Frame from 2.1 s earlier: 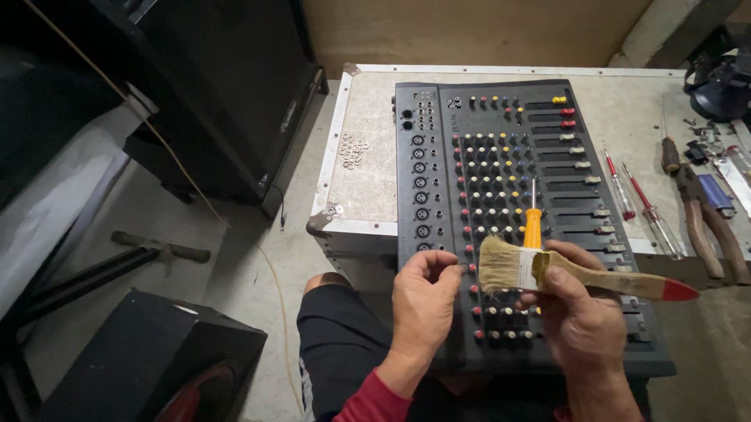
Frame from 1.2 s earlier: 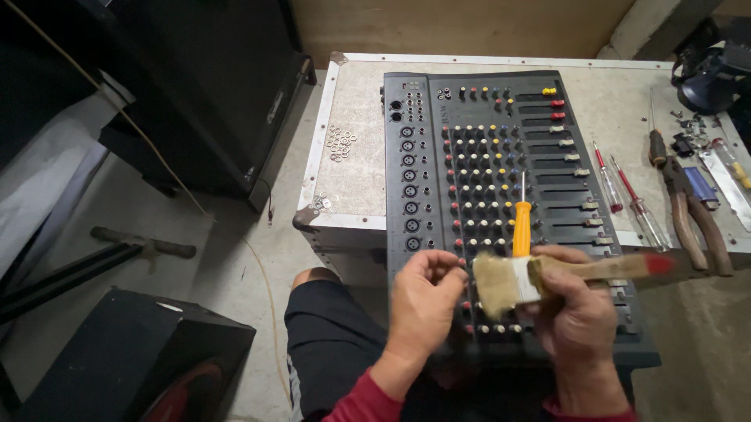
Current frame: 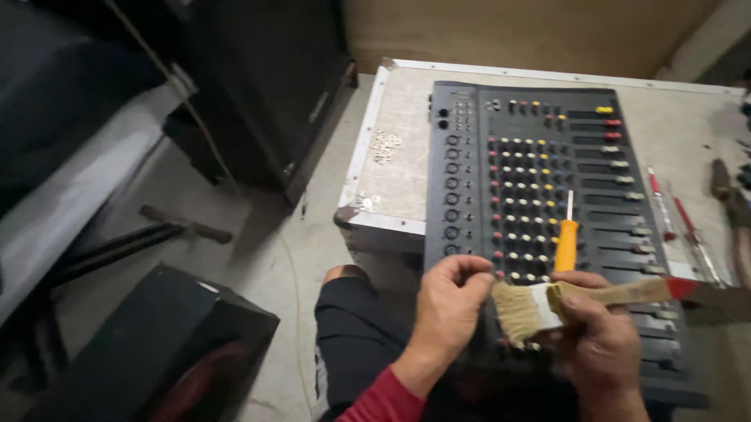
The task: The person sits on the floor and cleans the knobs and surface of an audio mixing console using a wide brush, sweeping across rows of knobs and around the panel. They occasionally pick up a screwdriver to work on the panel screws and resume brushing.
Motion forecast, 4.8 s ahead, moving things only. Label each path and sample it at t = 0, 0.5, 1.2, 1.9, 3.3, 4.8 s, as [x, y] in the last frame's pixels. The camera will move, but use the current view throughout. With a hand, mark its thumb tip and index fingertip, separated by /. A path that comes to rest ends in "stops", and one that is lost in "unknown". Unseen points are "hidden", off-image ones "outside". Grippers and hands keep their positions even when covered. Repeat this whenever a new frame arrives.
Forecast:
wide wooden paintbrush with red tip: [575, 299] [564, 263] [567, 269] [569, 279] [579, 282] [568, 287]
left hand: [489, 275]/[489, 268] [469, 268]/[465, 258] [467, 270]/[464, 260] [477, 273]/[475, 264] [467, 267]/[463, 259] [462, 265]/[472, 259]
right hand: [573, 295]/[560, 275] [560, 252]/[562, 233] [576, 265]/[563, 245] [565, 275]/[559, 255] [585, 265]/[570, 262] [570, 277]/[561, 269]

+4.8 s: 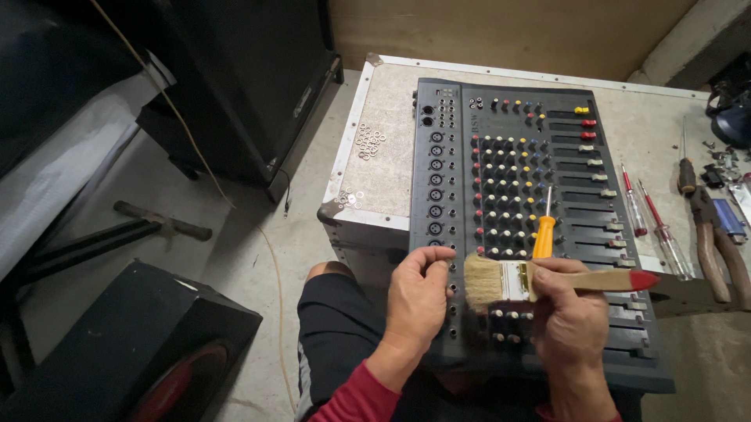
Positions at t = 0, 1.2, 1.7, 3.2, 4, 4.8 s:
right hand: [547, 272]/[539, 264] [519, 281]/[518, 272] [552, 270]/[544, 259] [546, 273]/[542, 268] [535, 276]/[538, 263] [564, 279]/[555, 268]

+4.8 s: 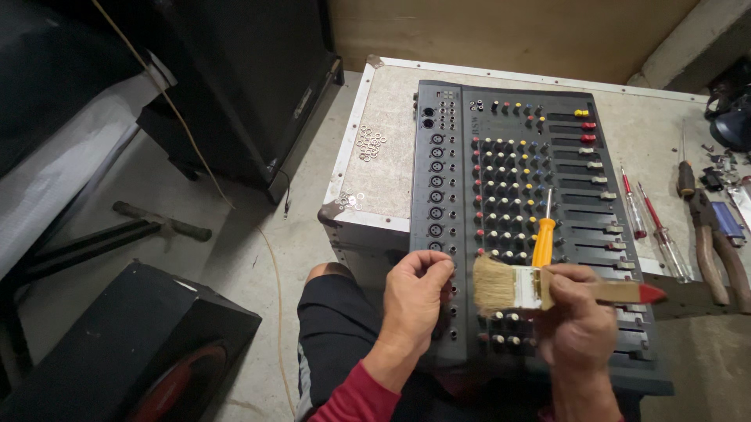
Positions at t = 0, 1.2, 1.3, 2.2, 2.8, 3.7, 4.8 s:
wide wooden paintbrush with red tip: [556, 288] [560, 273] [561, 281] [480, 231] [483, 221] [475, 220] [448, 193]
small metal washer: [454, 260] [464, 268] [461, 265] [414, 236] [419, 242] hidden hidden
left hand: [450, 262]/[450, 262] [460, 268]/[464, 271] [458, 266]/[463, 270] [405, 235]/[409, 239] [415, 244]/[419, 245] [361, 221]/[359, 227] [355, 205]/[352, 207]
right hand: [563, 281]/[554, 270] [564, 275]/[564, 260] [562, 273]/[563, 260] [490, 227]/[486, 218] [484, 220]/[489, 207] [471, 215]/[475, 204] [439, 193]/[444, 183]

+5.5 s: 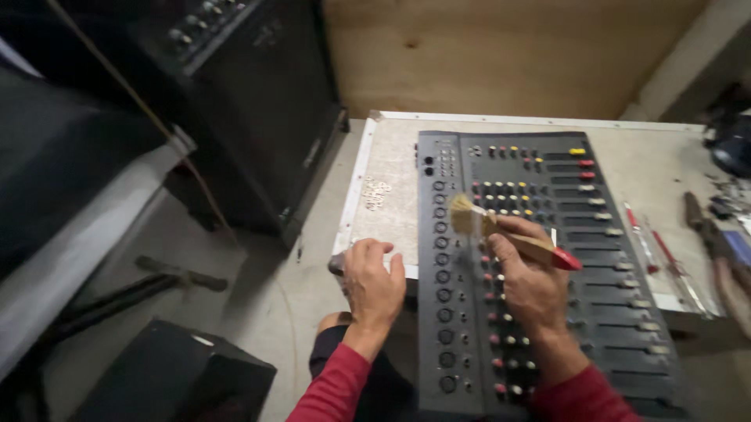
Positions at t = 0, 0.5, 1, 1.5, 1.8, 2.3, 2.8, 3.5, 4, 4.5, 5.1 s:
wide wooden paintbrush with red tip: [507, 233] [602, 254] [582, 266] [579, 266] [576, 247] stops
yellow-handled screwdriver: [554, 238] [554, 238] [560, 269] [544, 263] [522, 254] [530, 226] [524, 167] [502, 167] [498, 174] [491, 168] [491, 167]
left hand: [398, 258]/[390, 248] [542, 300]/[529, 290] [563, 308]/[539, 288] [545, 293]/[529, 277] [524, 271]/[505, 239] [497, 230]/[468, 204] [472, 203]/[447, 179] [477, 213]/[451, 179] [479, 217]/[458, 183] stops
right hand: [496, 241]/[500, 223] [592, 264]/[588, 245] [571, 289]/[564, 259] [576, 270]/[569, 249] [524, 265]/[509, 229] [506, 226]/[513, 210] [507, 166]/[501, 157] [497, 176]/[486, 173] [492, 187]/[482, 184] [489, 189]/[487, 179] [486, 187]/[485, 178]

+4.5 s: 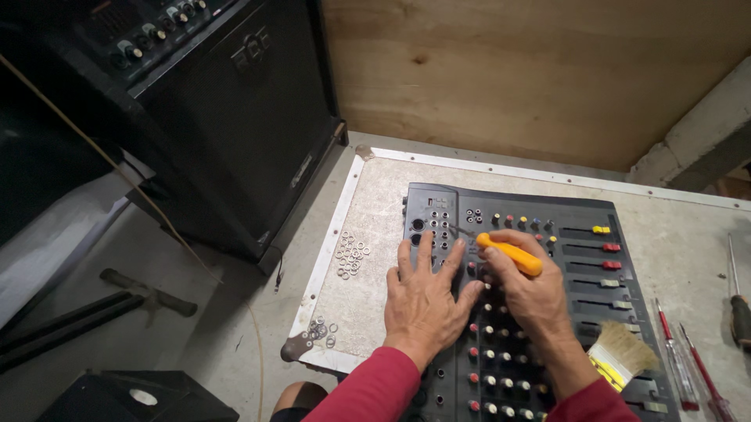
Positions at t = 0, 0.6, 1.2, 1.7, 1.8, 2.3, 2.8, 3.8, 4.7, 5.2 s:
yellow-handled screwdriver: [499, 249] [498, 248] [494, 248] [495, 247] [495, 247] [494, 247] [495, 246] [496, 246] [511, 250] [520, 236]
left hand: [478, 287]/[460, 242] [478, 285]/[457, 243] [477, 285]/[455, 245] [476, 284]/[456, 246] [477, 283]/[456, 245] [477, 285]/[456, 247] [477, 284]/[455, 247] [478, 282]/[453, 245] [474, 281]/[438, 237] [476, 275]/[440, 231]
right hand: [493, 253]/[491, 238] [490, 250]/[489, 237] [486, 251]/[485, 237] [487, 251]/[487, 236] [488, 251]/[487, 236] [487, 251]/[486, 237] [488, 250]/[488, 235] [491, 250]/[489, 235] [508, 249]/[503, 237] [512, 235]/[512, 221]

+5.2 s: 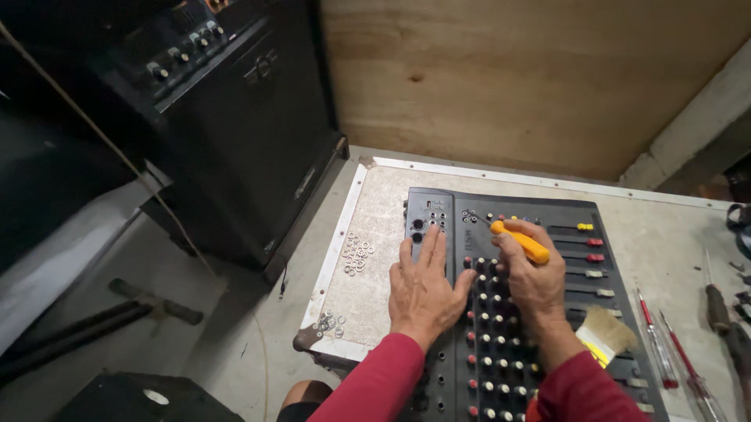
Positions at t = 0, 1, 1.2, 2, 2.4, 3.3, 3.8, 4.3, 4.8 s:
wide wooden paintbrush with red tip: [588, 354] [588, 354] [588, 354] [588, 354] [593, 347] outside outside outside outside
yellow-handled screwdriver: [512, 236] [529, 351] [511, 350] [504, 344] stops
small metal washer: hidden hidden hidden hidden hidden [448, 380] [451, 387] [455, 398] [464, 414]
left hand: [472, 273]/[438, 233] [472, 302]/[452, 262] [488, 366]/[469, 321] [465, 365]/[464, 351] [456, 358]/[459, 349] [441, 381]/[444, 375] [446, 390]/[447, 381] [450, 400]/[454, 391] [455, 412]/[458, 405]
right hand: [504, 236]/[505, 223] [510, 361]/[519, 327] [499, 371]/[504, 335] [556, 365]/[553, 337] [586, 355]/[573, 332] outside/[537, 411] outside/[564, 417] outside outside

